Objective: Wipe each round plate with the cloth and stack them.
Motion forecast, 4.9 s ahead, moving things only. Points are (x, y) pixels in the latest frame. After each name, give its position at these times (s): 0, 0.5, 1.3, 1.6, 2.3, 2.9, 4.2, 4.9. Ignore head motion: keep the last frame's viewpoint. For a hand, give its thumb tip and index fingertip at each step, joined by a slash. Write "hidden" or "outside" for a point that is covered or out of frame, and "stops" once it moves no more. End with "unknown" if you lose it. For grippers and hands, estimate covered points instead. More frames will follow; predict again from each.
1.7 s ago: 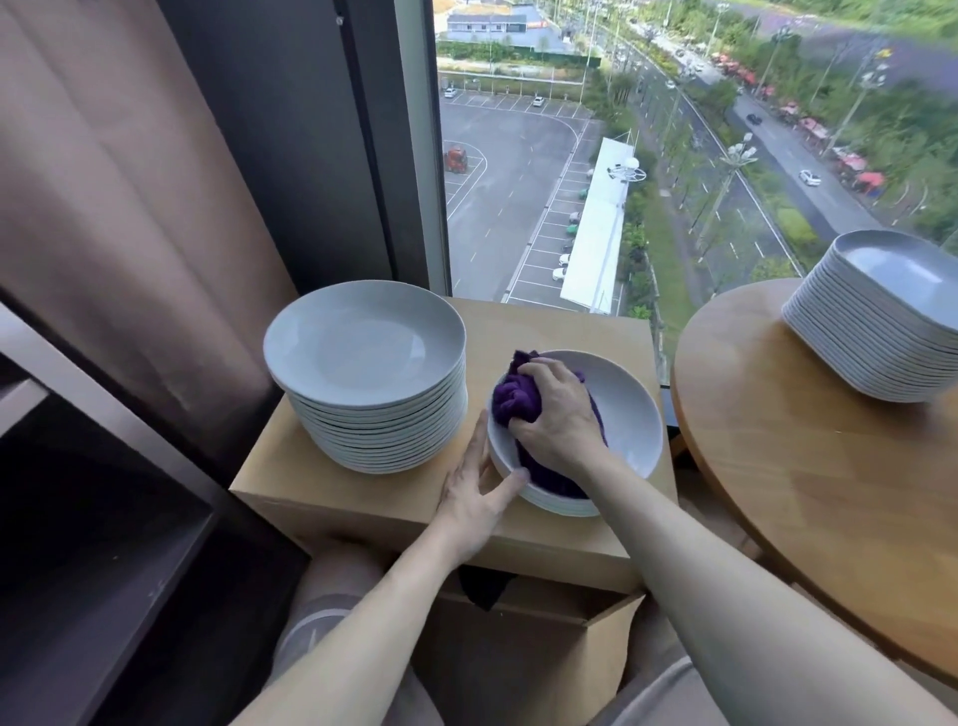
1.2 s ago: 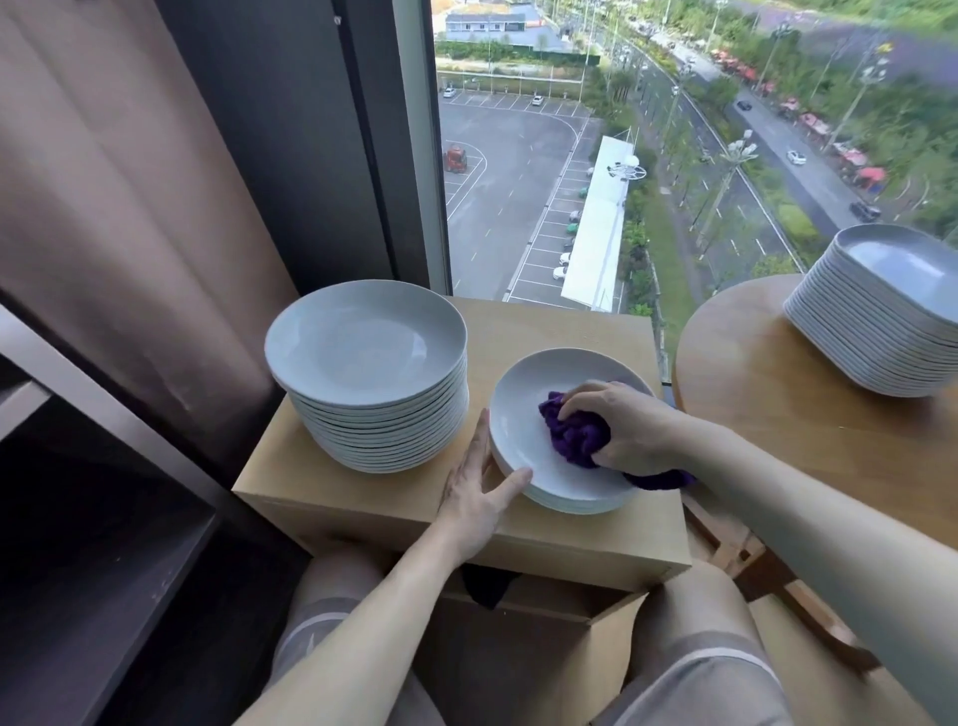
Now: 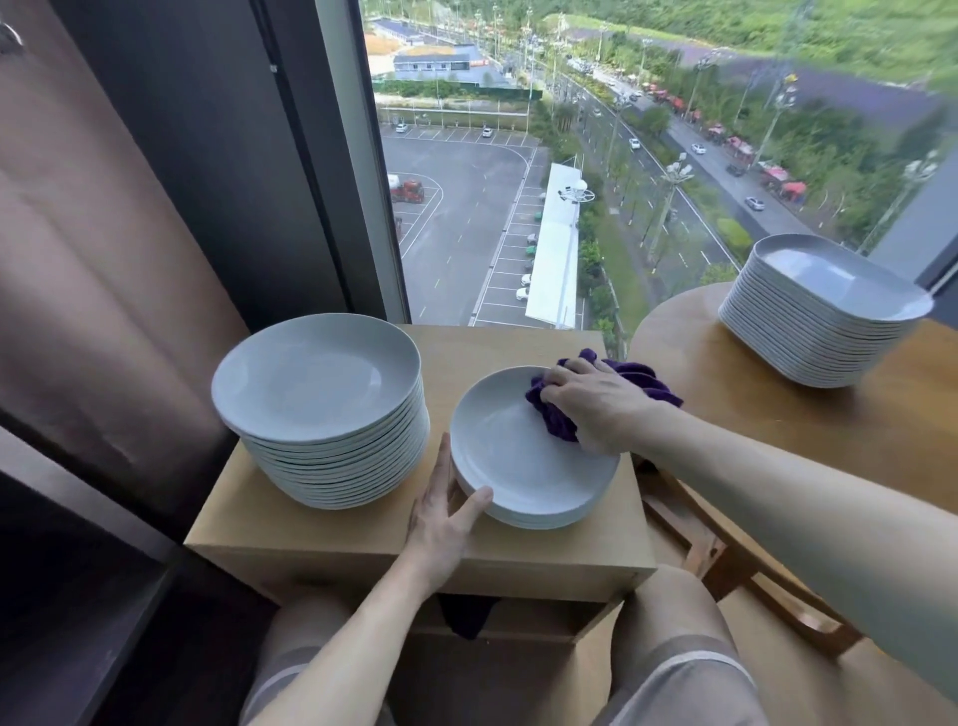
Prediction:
purple cloth: (587, 394) (499, 447) (570, 391) (495, 441) (570, 396) (573, 458) (608, 492) (556, 471)
round white plate: (534, 440) (534, 440) (534, 440) (534, 440) (534, 440) (534, 440) (531, 426) (332, 338)
left hand: (496, 485)/(449, 428) (474, 470)/(450, 422) (484, 476)/(449, 425) (482, 476)/(450, 425) (478, 481)/(448, 431) (486, 481)/(454, 429) (483, 430)/(474, 392) (230, 361)/(223, 318)
right hand: (575, 421)/(548, 402) (498, 461)/(467, 424) (534, 417)/(517, 386) (486, 466)/(464, 423) (528, 424)/(517, 392) (535, 483)/(523, 452) (602, 491)/(616, 438) (559, 460)/(551, 419)

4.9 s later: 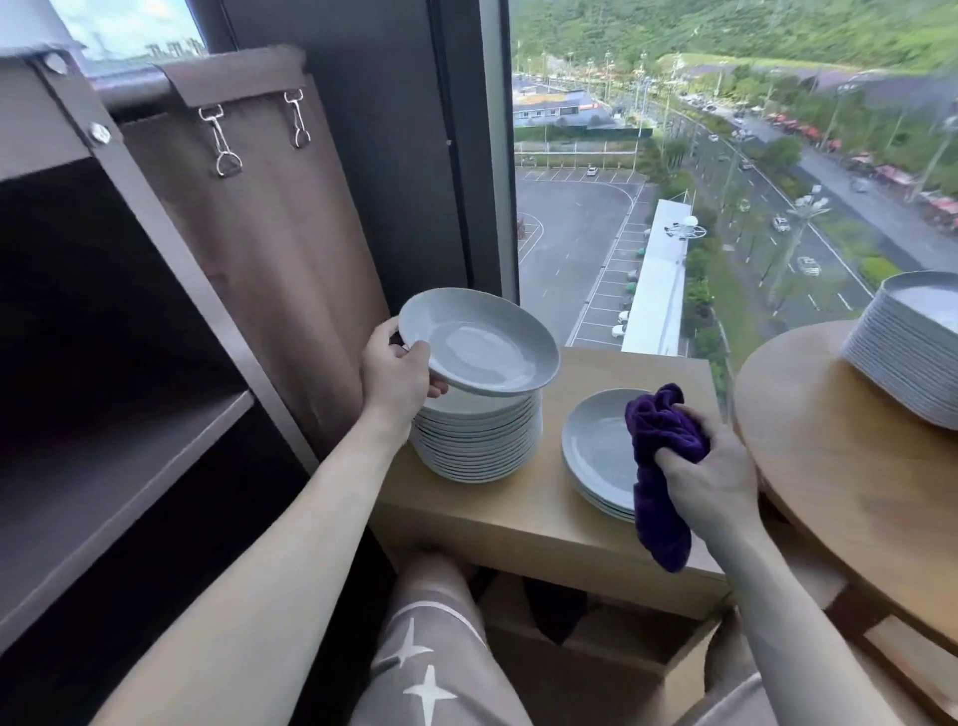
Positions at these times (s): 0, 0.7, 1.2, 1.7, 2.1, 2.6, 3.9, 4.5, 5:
purple cloth: (660, 461) (640, 489) (682, 479) (714, 504) (666, 471) (631, 466) (626, 473) (636, 435) (634, 486)
round white plate: (479, 341) (462, 366) stops
left hand: (414, 350)/(410, 320) (400, 389)/(410, 379) (538, 439)/(548, 427) (602, 486)/(556, 432) (592, 477)/(558, 424) (586, 476)/(555, 425) (615, 523)/(557, 425) stops
right hand: (664, 453)/(659, 415) (634, 481)/(635, 435) (678, 466)/(684, 426) (706, 497)/(717, 448) (650, 479)/(645, 437) (614, 483)/(593, 455) (622, 489)/(586, 455) (611, 436)/(610, 419) (628, 497)/(602, 463)

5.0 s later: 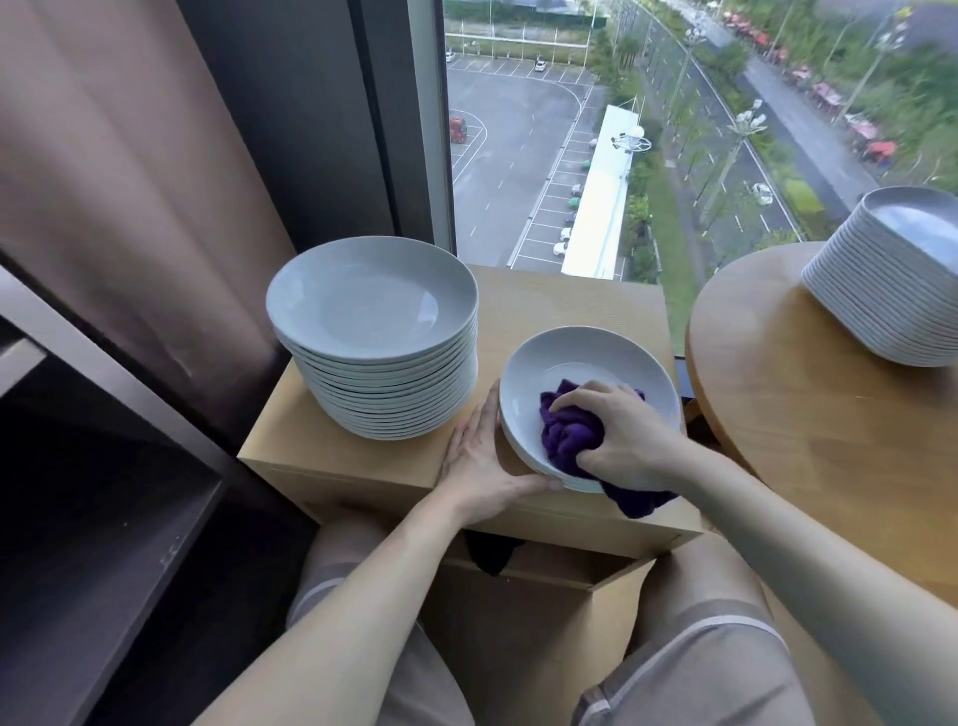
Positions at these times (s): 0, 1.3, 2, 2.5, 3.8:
purple cloth: (584, 442) (598, 449) (669, 376) (575, 455) (594, 471)
right hand: (577, 455)/(548, 414) (583, 465)/(552, 435) (622, 389)/(612, 372) (549, 450)/(526, 425) (568, 448)/(563, 414)

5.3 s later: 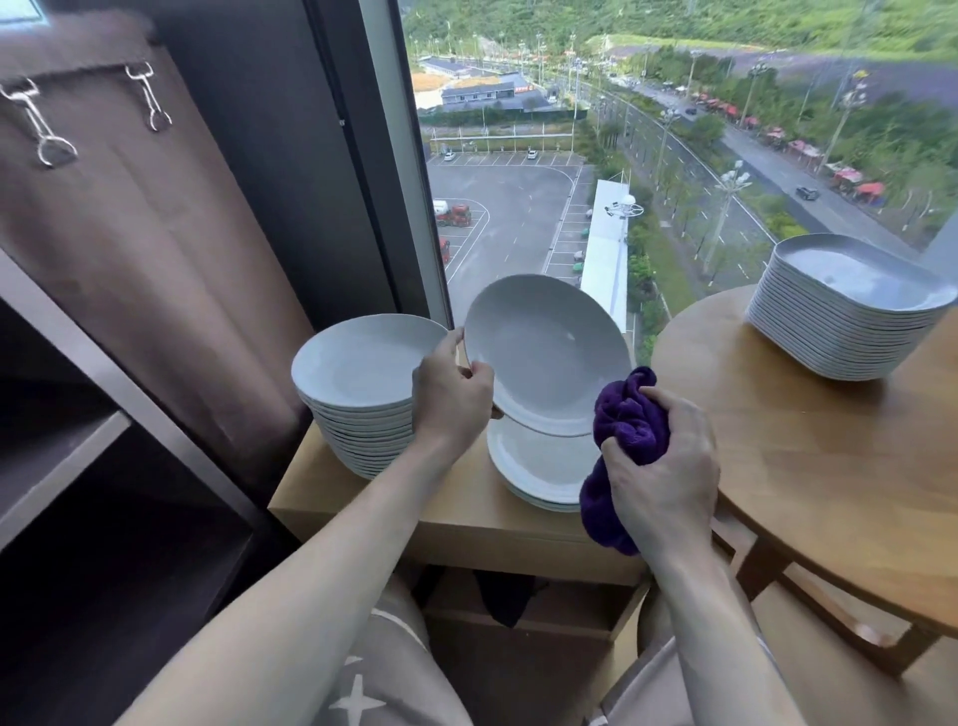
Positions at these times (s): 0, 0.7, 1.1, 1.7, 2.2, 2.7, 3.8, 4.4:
purple cloth: (623, 446) (560, 470) (562, 478) (574, 494) (576, 460) (535, 458) (596, 456) (548, 411)
round white plate: (546, 355) (353, 334) (369, 344) (372, 356) stops
left hand: (471, 364)/(479, 327) (292, 369)/(289, 361) (298, 353)/(290, 355) (327, 386)/(322, 368) (525, 473)/(488, 415) (523, 475)/(490, 415) (534, 498)/(488, 415) (540, 511)/(484, 412)
right hand: (610, 439)/(643, 388) (543, 464)/(564, 410) (545, 473)/(563, 419) (562, 488)/(576, 440) (552, 461)/(568, 411) (534, 490)/(513, 448) (592, 484)/(565, 450) (528, 430)/(520, 400)

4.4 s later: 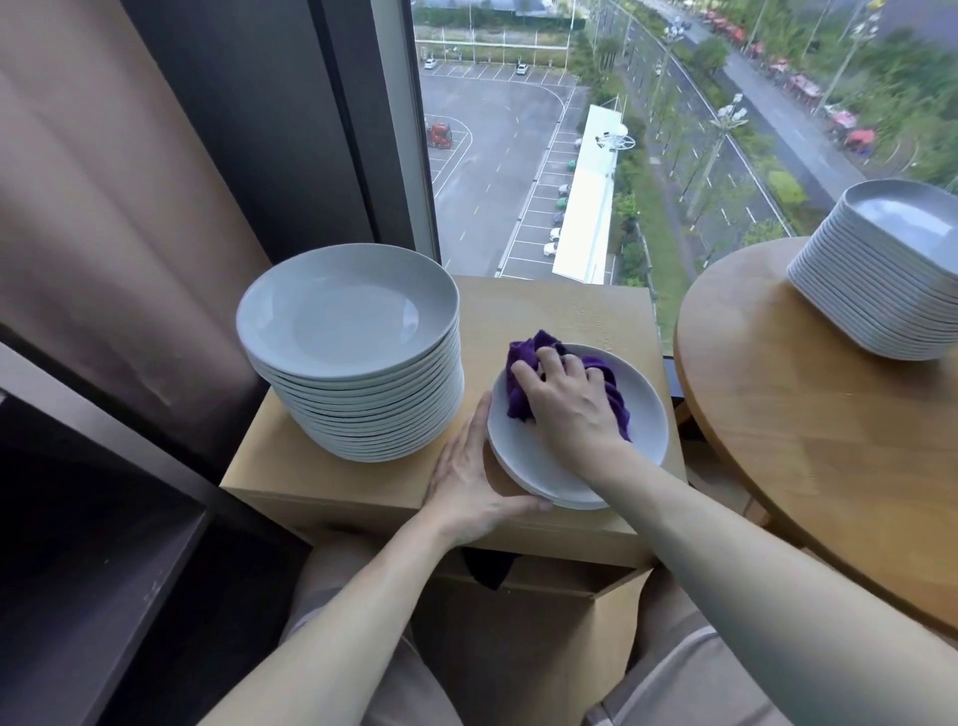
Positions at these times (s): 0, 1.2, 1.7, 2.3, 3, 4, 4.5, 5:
purple cloth: (561, 383) (569, 375) (618, 446) (547, 391) (606, 456) (621, 439) (585, 462) (615, 489)
left hand: (553, 507)/(487, 384) (554, 505)/(488, 385) (556, 505)/(488, 386) (556, 505)/(487, 384) (557, 502)/(486, 387) (563, 506)/(490, 387) (561, 514)/(495, 395) (517, 464)/(506, 481)
right hand: (537, 404)/(527, 368) (540, 401)/(532, 361) (602, 475)/(585, 432) (507, 415)/(511, 379) (579, 466)/(569, 439) (586, 443)/(597, 395) (566, 480)/(576, 419) (593, 496)/(622, 441)

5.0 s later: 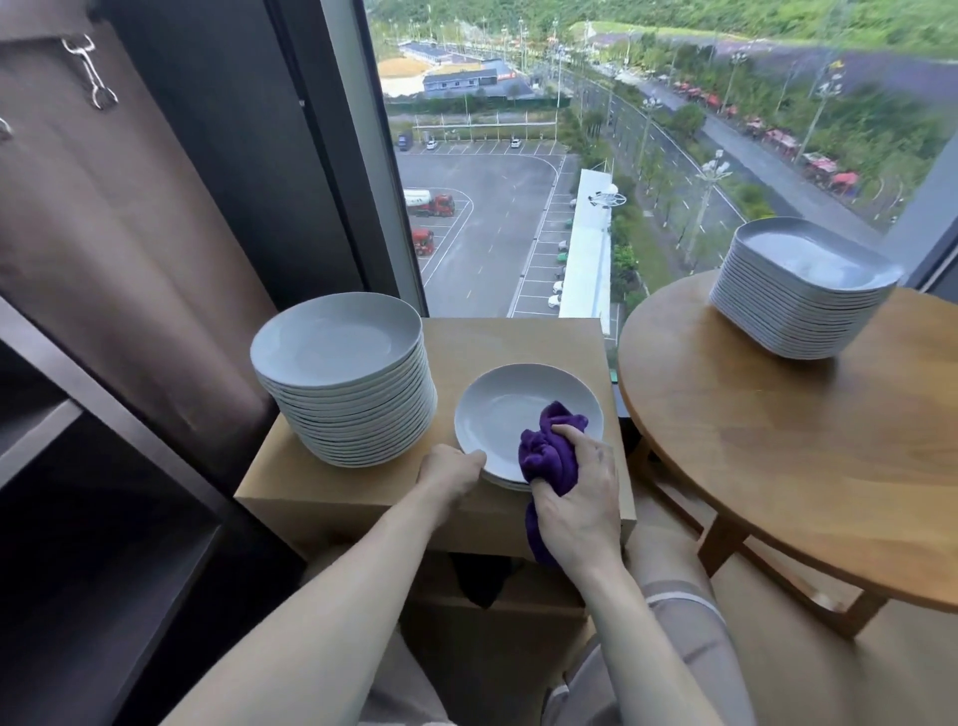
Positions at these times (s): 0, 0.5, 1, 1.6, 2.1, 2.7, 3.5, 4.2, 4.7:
purple cloth: (549, 467) (559, 459) (582, 425) (481, 392) (495, 438) (536, 458) (536, 458) (527, 394) (567, 436)
round white plate: (528, 424) (519, 413) (487, 334) (324, 313) (331, 325) (335, 332) stops
left hand: (479, 461)/(467, 472) (477, 433)/(475, 436) (419, 353)/(421, 322) (264, 352)/(272, 337) (254, 349)/(267, 354) (256, 334)/(233, 306) (476, 453)/(459, 409) stops
right hand: (532, 474)/(553, 428) (542, 463)/(563, 417) (573, 417)/(600, 369) (468, 390)/(483, 335) (484, 439)/(497, 387) (524, 453)/(538, 409) (526, 471)/(508, 446) (502, 415)/(496, 382) (553, 464)/(541, 432)

